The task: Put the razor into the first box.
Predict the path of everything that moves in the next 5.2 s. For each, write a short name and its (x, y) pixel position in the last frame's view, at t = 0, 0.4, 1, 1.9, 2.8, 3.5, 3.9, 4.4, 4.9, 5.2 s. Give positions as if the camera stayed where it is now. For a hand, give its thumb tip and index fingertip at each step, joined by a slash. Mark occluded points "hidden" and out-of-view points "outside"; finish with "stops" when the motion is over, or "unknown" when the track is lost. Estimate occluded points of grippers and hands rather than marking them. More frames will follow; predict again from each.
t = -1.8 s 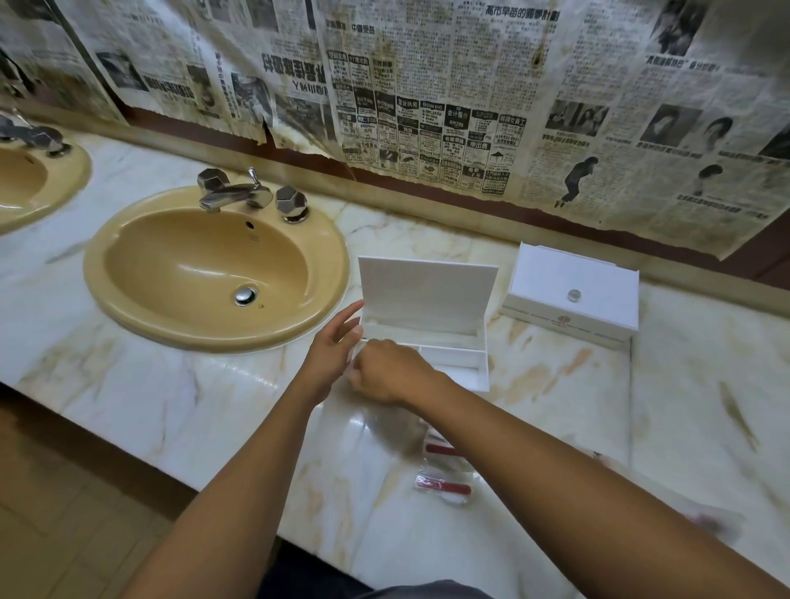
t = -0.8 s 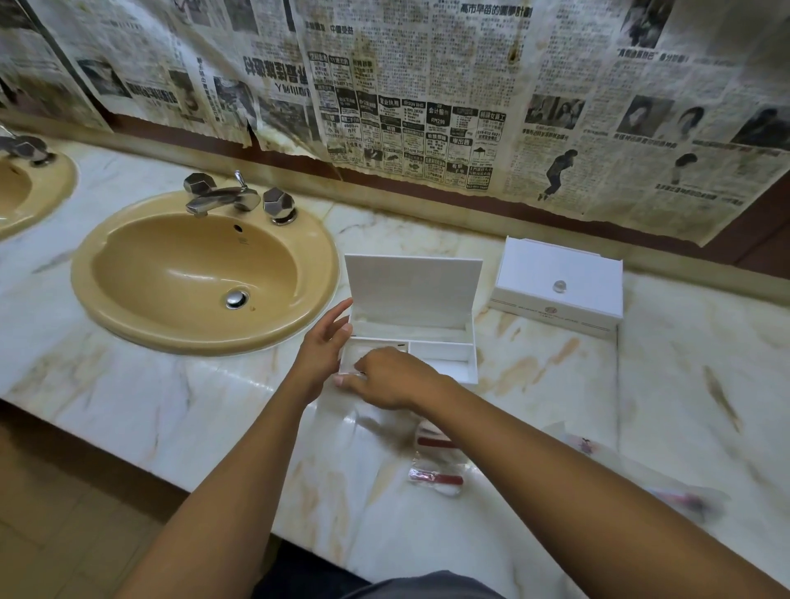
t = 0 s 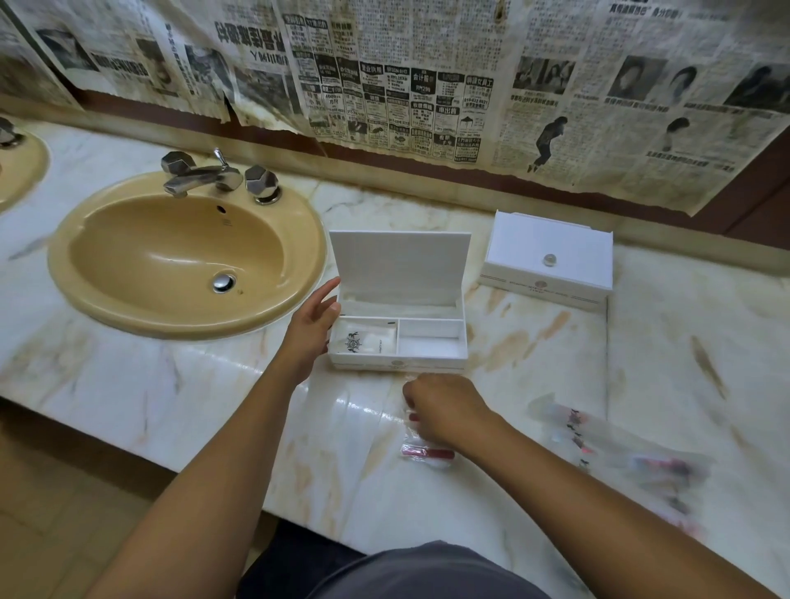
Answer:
clear sachet with red stick: (413, 417) (406, 381) (408, 364) (411, 339) (426, 340) hidden hidden hidden hidden hidden
clear sachet with red stick: hidden hidden (422, 388) (422, 388) (404, 373) (410, 340) (408, 338) (418, 339) (426, 340) (426, 340)
right hand: (420, 407)/(415, 402) (419, 385)/(409, 378) (431, 332)/(416, 331) (415, 347)/(412, 349) (417, 374)/(414, 379) (435, 346)/(429, 353) (404, 343)/(424, 361) (419, 337)/(406, 329) (433, 396)/(434, 398) (424, 395)/(427, 387)

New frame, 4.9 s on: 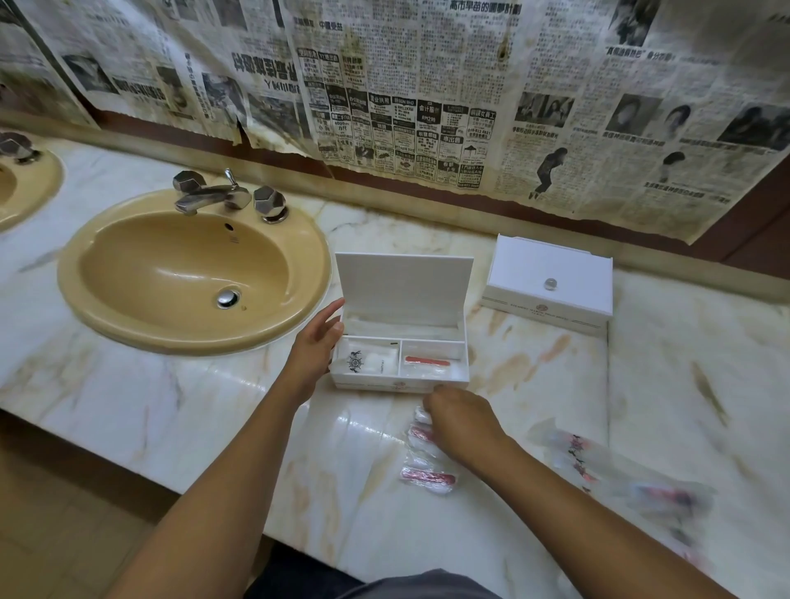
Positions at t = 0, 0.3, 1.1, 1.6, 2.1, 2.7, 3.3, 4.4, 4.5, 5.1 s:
clear sachet with cotton pads: (423, 415) (422, 414) (412, 361) (421, 362) (431, 364) (431, 364) hidden hidden hidden hidden
clear sachet with red stick: (423, 438) (423, 438) (423, 438) (423, 438) (423, 438) (412, 424) (412, 361) (427, 366) stops
clear sachet with red stick: (428, 477) (428, 477) (428, 477) (428, 477) (428, 477) (428, 477) (428, 477) (428, 477) (411, 475) (405, 436)
right hand: (434, 419)/(435, 421) (425, 418)/(428, 409) (435, 356)/(431, 359) (402, 360)/(424, 386) (416, 412)/(404, 403) (416, 416)/(415, 417) (421, 363)/(421, 365) (408, 417)/(406, 408) (409, 444)/(406, 426) (408, 420)/(401, 411)

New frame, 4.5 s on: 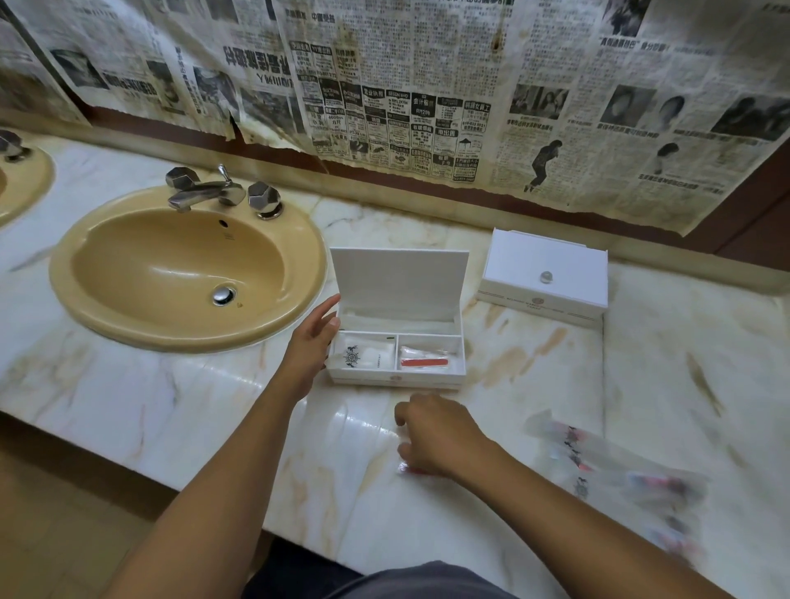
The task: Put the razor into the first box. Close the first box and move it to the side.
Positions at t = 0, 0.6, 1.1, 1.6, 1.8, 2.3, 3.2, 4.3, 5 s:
white hinged amenity box: (396, 331) (397, 331) (397, 331) (398, 331) (398, 329) (399, 330) (397, 330) (396, 342) (394, 296)
clear sachet with red stick: (409, 468) (402, 430) (408, 356) (405, 356) (411, 357) (427, 361) (427, 361) hidden hidden
left hand: (338, 316)/(344, 293) (337, 317)/(343, 294) (338, 315)/(343, 293) (338, 314)/(342, 293) (338, 315)/(343, 293) (337, 314)/(341, 293) (340, 318)/(345, 297) (345, 329)/(345, 311) (344, 275)/(357, 262)
right hand: (407, 438)/(403, 420) (405, 414)/(398, 405) (421, 352)/(419, 351) (385, 365)/(425, 376) (376, 355)/(401, 358) (314, 392)/(335, 363) (376, 261)/(368, 240) (379, 328)/(388, 294) (424, 285)/(461, 260)

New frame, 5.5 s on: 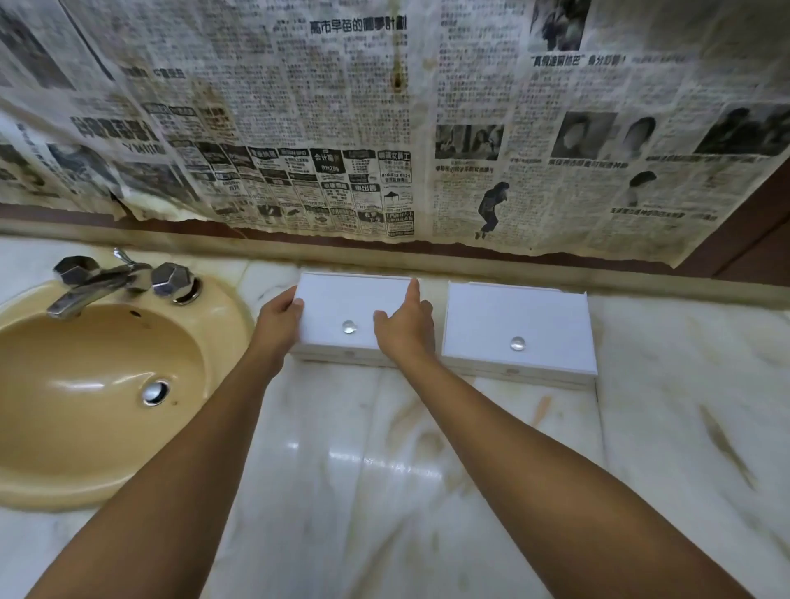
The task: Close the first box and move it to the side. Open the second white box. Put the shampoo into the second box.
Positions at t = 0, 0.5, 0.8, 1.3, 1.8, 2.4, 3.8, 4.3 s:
white hinged amenity box: (518, 333) (518, 333) (518, 333) (507, 344) (427, 504) (378, 540) (381, 521) (383, 500)
left hand: (297, 301)/(310, 288) (322, 275)/(318, 247) (456, 285)/(452, 266) (461, 312)/(461, 294) (362, 485)/(376, 453) (303, 532)/(316, 493) (298, 469)/(309, 464) (294, 472)/(305, 463)
right hand: (381, 310)/(420, 276) (405, 295)/(433, 251) (504, 285)/(537, 249) (537, 327)/(569, 297) (457, 508)/(488, 445) (402, 559)/(424, 491) (466, 446)/(460, 427) (543, 546)/(540, 519)

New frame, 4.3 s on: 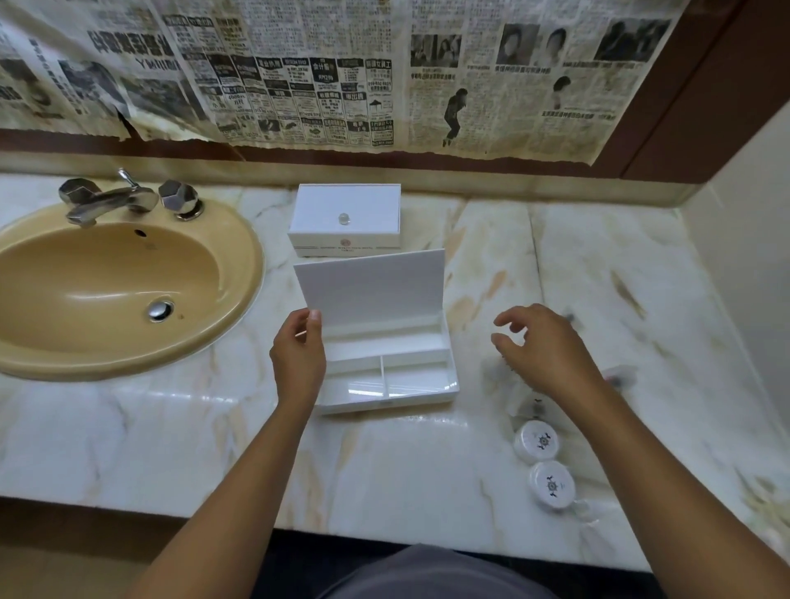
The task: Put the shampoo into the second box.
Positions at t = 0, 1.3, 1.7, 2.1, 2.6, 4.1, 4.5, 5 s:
bunch of long frosted toiletry packets: (580, 389) (518, 349) (529, 349) stops
small round white container: (538, 441) (538, 441) (530, 436) (523, 432) (486, 400) stops
small round white container: (552, 483) (552, 483) (552, 483) (552, 483) (552, 483) (501, 451) (509, 452) (509, 452)
clear plastic packets: (595, 519) (595, 519) (595, 519) (595, 519) (595, 519) (595, 519) (595, 519) (547, 425)
right hand: (496, 329)/(495, 319) (521, 364)/(506, 328) (504, 431)/(511, 398) (520, 440)/(508, 412) (487, 408)/(476, 367) (511, 464)/(487, 429) (587, 480)/(554, 401) (569, 440)/(539, 392)

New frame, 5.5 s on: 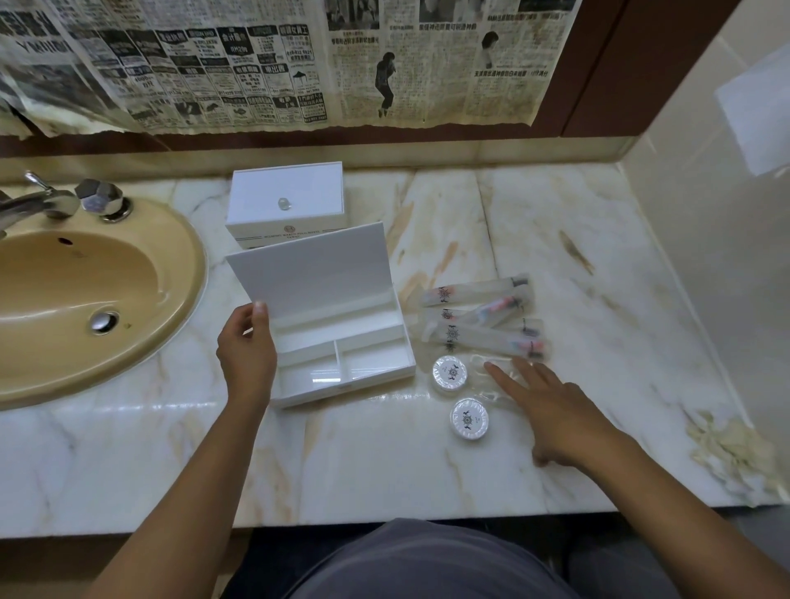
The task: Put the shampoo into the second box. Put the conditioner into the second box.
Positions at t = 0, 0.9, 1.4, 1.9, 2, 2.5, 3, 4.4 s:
small round white container: (449, 372) (449, 372) (449, 372) (448, 370) (448, 370) (299, 360) (284, 383) (296, 382)
clear plastic packets: (512, 398) (501, 393) hidden hidden hidden (493, 379) stops
right hand: (540, 446)/(490, 353) (499, 408)/(475, 351) (476, 359)/(467, 328) (437, 372)/(439, 345) (438, 373)/(441, 349) (290, 362)/(303, 351) (275, 370)/(285, 365) (444, 373)/(440, 352)

